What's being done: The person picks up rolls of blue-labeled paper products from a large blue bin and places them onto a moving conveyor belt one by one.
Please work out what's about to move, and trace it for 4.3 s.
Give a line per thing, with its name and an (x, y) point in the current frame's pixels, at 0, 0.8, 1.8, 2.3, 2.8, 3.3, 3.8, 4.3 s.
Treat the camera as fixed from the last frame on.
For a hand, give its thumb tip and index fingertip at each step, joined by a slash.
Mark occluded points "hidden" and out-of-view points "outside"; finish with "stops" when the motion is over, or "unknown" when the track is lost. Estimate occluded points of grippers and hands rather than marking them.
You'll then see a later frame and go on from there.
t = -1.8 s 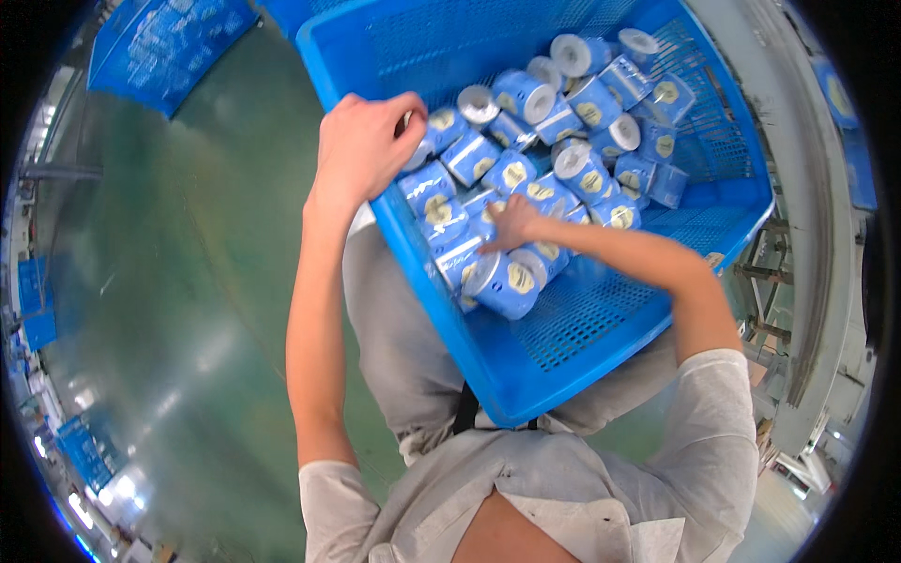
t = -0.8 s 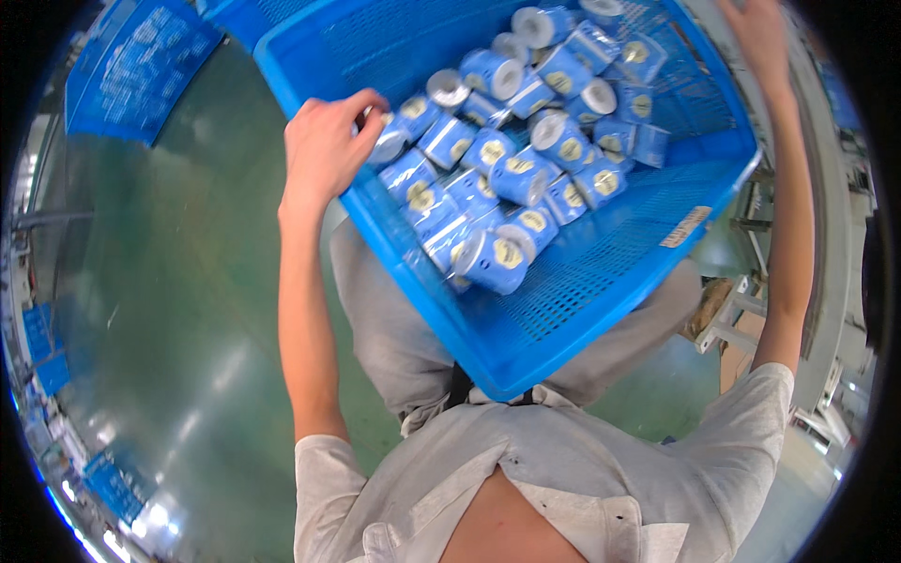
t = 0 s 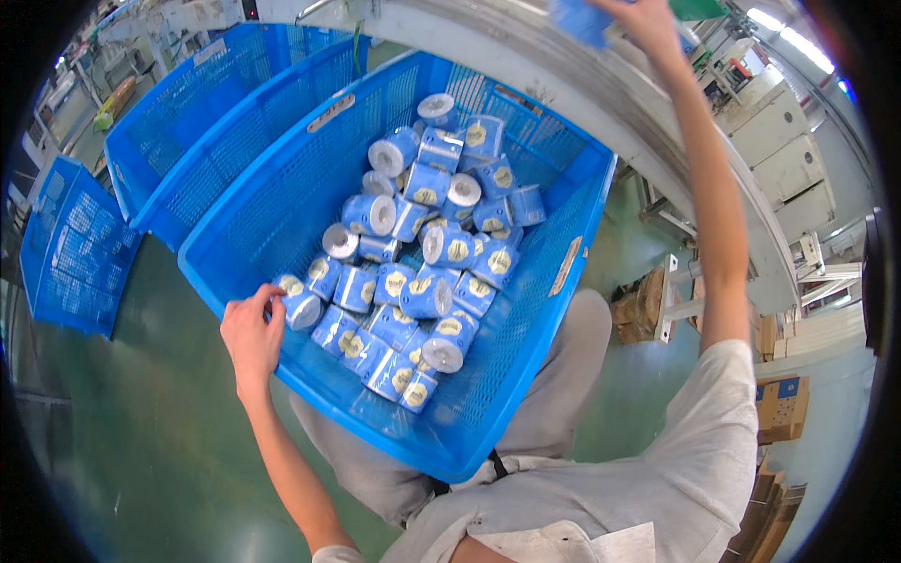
blue-wrapped paper roll: (450, 342) (430, 349) hidden hidden hidden hidden hidden hidden
blue-wrapped paper roll: (481, 138) (481, 138) (484, 140) (550, 7) hidden hidden hidden hidden
blue-wrapped paper roll: (441, 149) (441, 149) (441, 149) (441, 149) (434, 146) (449, 151) (483, 11) hidden
right hand: (581, 0)/outside (450, 353)/(418, 320) (493, 166)/(480, 123) (551, 33)/outside (444, 152)/(441, 119) (449, 171)/(467, 136) (483, 69)/(526, 16) outside

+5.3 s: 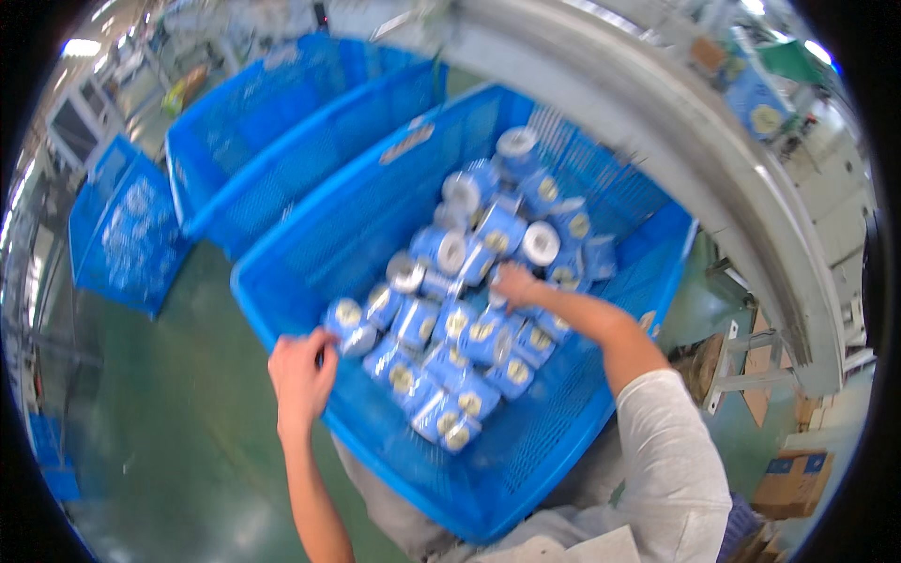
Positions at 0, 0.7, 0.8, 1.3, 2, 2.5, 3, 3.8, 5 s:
blue-wrapped paper roll: (439, 249) (439, 249) (439, 249) (448, 234) hidden hidden hidden hidden hidden
blue-wrapped paper roll: (501, 231) (501, 231) (501, 231) (501, 231) (501, 231) (502, 226) (707, 47) hidden hidden
blue-wrapped paper roll: (470, 187) (470, 187) (470, 187) (470, 187) (470, 187) (470, 187) (470, 187) (494, 215) hidden
blue-wrapped paper roll: (538, 245) (538, 245) (538, 245) (538, 245) (538, 245) (538, 245) (538, 245) hidden (474, 216)
right hand: (512, 311)/(495, 282) outside (523, 22)/outside (438, 261)/(433, 213) (576, 31)/outside (492, 251)/(490, 205) (671, 51)/(726, 37) (495, 238)/(478, 191) (481, 248)/(457, 201)

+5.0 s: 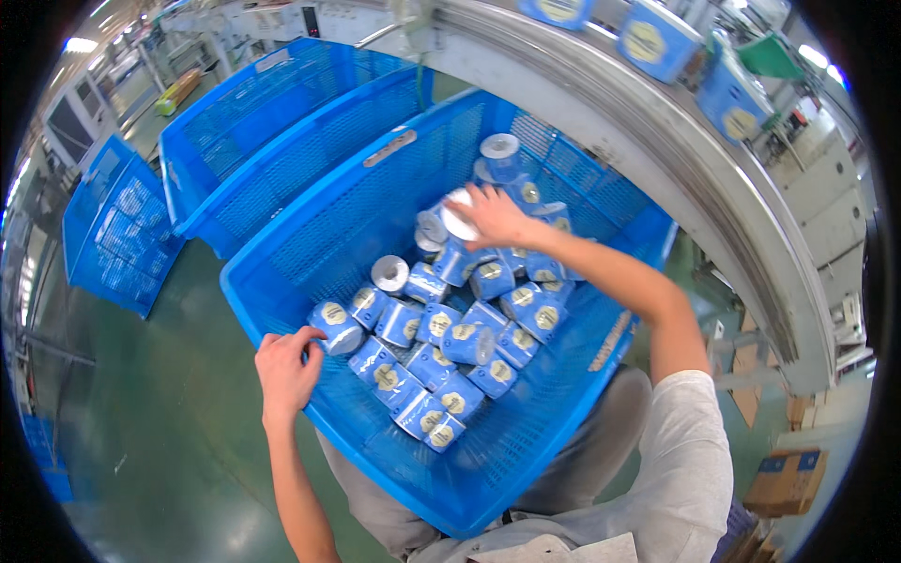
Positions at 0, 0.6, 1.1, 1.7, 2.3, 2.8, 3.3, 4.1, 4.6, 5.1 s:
blue-wrapped paper roll: (465, 215) (666, 52) hidden hidden hidden hidden hidden hidden hidden hidden
blue-wrapped paper roll: (455, 260) (455, 260) (455, 260) (448, 219) (586, 24) hidden hidden hidden hidden hidden
blue-wrapped paper roll: (467, 342) (467, 342) (467, 342) (467, 342) (467, 342) (467, 342) (471, 337) (571, 71) (691, 53) hidden
left hand: (315, 343)/(322, 340) (320, 334)/(328, 330) (319, 341)/(327, 338) (317, 339)/(325, 334) (320, 334)/(327, 331) stops
right hand: (471, 247)/(448, 201) (671, 43)/(689, 20) (472, 247)/(481, 219) (448, 247)/(443, 210) (595, 6)/outside (529, 268)/(526, 249) (473, 361)/(466, 316) (559, 131)/(652, 3) (676, 65)/(727, 52) (540, 314)/(532, 283)

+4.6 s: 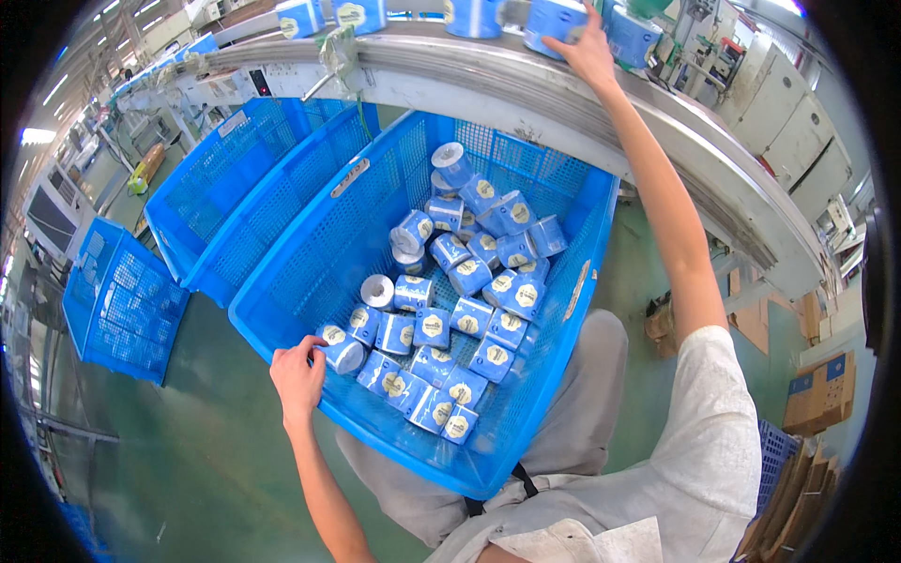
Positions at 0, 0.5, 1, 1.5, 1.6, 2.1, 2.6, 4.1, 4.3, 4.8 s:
blue-wrapped paper roll: (525, 296) (525, 296) (424, 253) (540, 33) (561, 43) (491, 23) hidden hidden hidden hidden
blue-wrapped paper roll: (339, 348) (339, 348) (339, 348) (339, 348) (339, 348) (339, 348) (339, 348) (339, 348) (319, 349) (363, 261)
right hand: (550, 41)/(594, 10) (511, 300)/(497, 275) (465, 279)/(432, 242) (562, 74)/(519, 33) (579, 86)/(542, 43) (487, 62)/(481, 31) (440, 400)/(397, 390) (428, 349)/(401, 333) (343, 373)/(330, 332) (380, 254)/(374, 221)

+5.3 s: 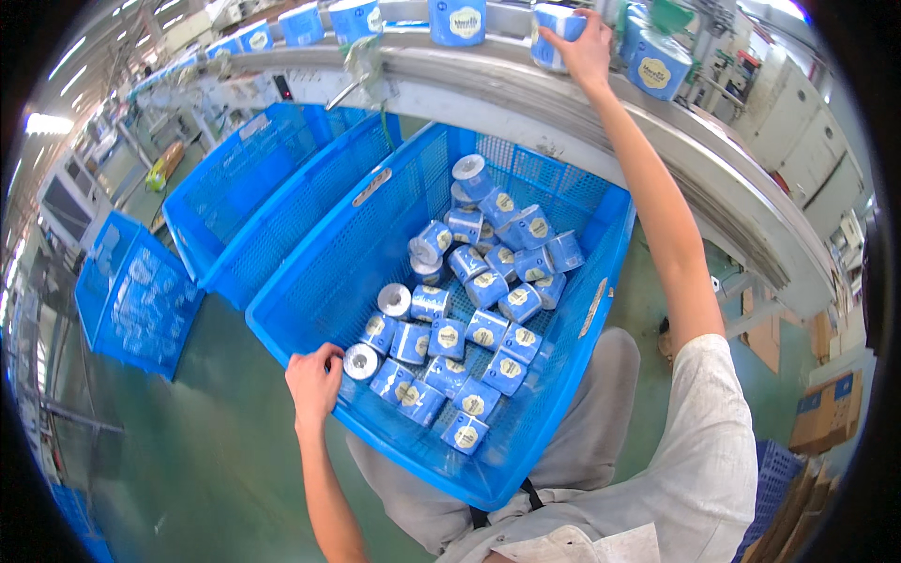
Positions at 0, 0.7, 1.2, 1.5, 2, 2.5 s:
blue-wrapped paper roll: (421, 401) (419, 406) (394, 266) (549, 74) hidden hidden
left hand: (333, 359)/(336, 360) (335, 351)/(341, 351) (330, 359)/(333, 359) (332, 363)/(338, 362) (321, 377)/(327, 376) (354, 369)/(353, 374)
right hand: (545, 29)/(588, 7) (441, 412)/(403, 401) (426, 309)/(400, 244) (537, 53)/(589, 15) (387, 115)/(373, 92) (386, 373)/(375, 367)

